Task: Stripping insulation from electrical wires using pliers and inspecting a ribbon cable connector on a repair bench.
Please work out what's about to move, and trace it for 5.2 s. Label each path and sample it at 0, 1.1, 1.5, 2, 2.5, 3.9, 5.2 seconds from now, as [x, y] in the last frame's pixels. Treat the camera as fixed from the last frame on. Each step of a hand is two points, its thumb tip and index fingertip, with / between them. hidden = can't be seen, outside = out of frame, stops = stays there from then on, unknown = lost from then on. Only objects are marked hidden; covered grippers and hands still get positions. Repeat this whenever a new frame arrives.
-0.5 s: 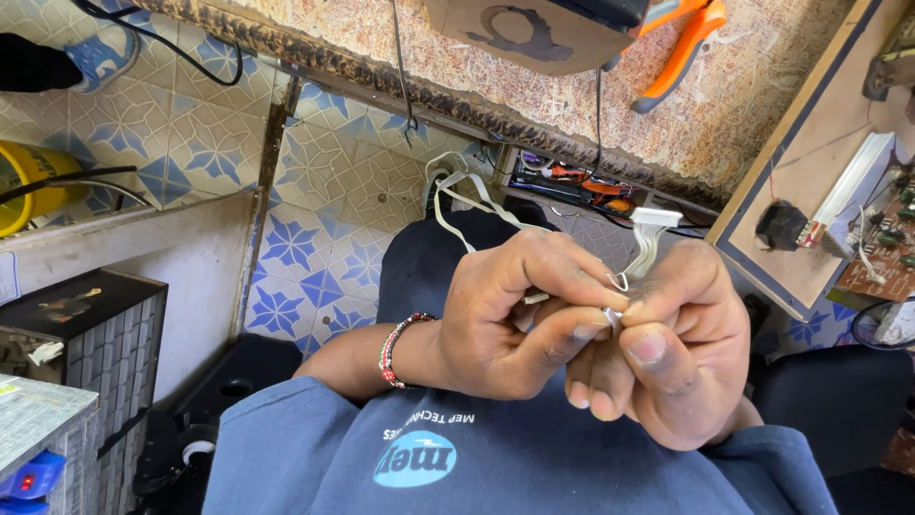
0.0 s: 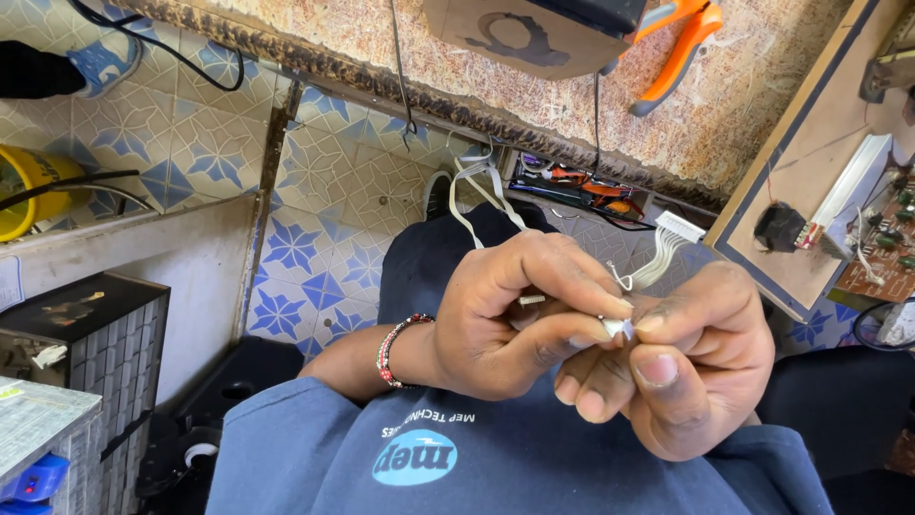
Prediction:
white ribbon cable with connector: [652, 267] [642, 267] [635, 262] [639, 257] [640, 255] [501, 268] [66, 492]
left hand: [592, 329]/[608, 304] [597, 333]/[605, 316] [594, 327]/[607, 310] [585, 322]/[601, 298] [591, 318]/[606, 293] [484, 322]/[492, 299] [15, 490]/[56, 467]
right hand: [659, 355]/[652, 329] [647, 359]/[638, 335] [651, 345]/[639, 326] [636, 358]/[626, 330] [637, 345]/[638, 320] [563, 292]/[533, 267] outside

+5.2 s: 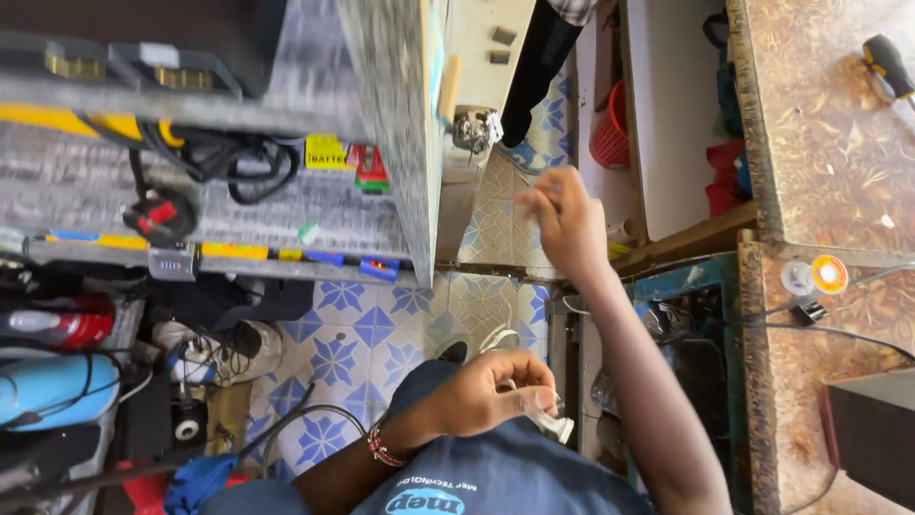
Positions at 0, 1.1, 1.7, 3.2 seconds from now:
white ribbon cable with connector: [545, 419] [531, 393] [656, 473] outside
small metal razor blade: hidden [501, 159] hidden outside
left hand: [554, 397]/[549, 402] [544, 364]/[539, 374] [670, 448]/[664, 454] outside
right hand: [527, 193]/[532, 195] [505, 178]/[499, 181] [632, 475]/[631, 461] outside

